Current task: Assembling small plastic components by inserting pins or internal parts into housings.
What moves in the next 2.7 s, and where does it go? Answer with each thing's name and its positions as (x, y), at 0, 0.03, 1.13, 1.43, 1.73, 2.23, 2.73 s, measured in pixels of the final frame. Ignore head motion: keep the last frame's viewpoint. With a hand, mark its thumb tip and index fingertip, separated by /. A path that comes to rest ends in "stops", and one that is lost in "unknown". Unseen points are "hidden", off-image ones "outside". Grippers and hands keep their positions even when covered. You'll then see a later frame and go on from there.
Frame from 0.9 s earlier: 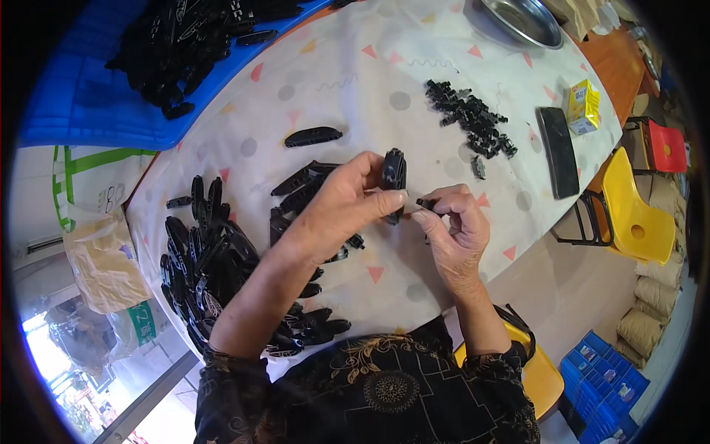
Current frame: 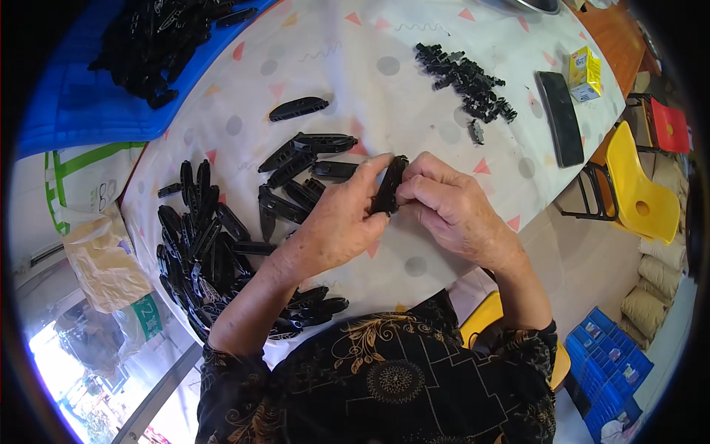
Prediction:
black oblong plastic housing: (388, 185) (389, 186) (374, 194) (370, 180) (365, 175) (349, 200) (315, 266)
left hand: (380, 216)/(385, 159) (379, 218)/(386, 160) (384, 221)/(381, 171) (379, 204)/(371, 157) (371, 201)/(357, 149) (359, 232)/(332, 174) (336, 288)/(297, 247)
right hand: (411, 213)/(408, 201) (411, 212)/(407, 200) (397, 197)/(397, 188) (386, 185)/(384, 168) (374, 183)/(381, 169) (363, 214)/(368, 209) (322, 285)/(314, 246)

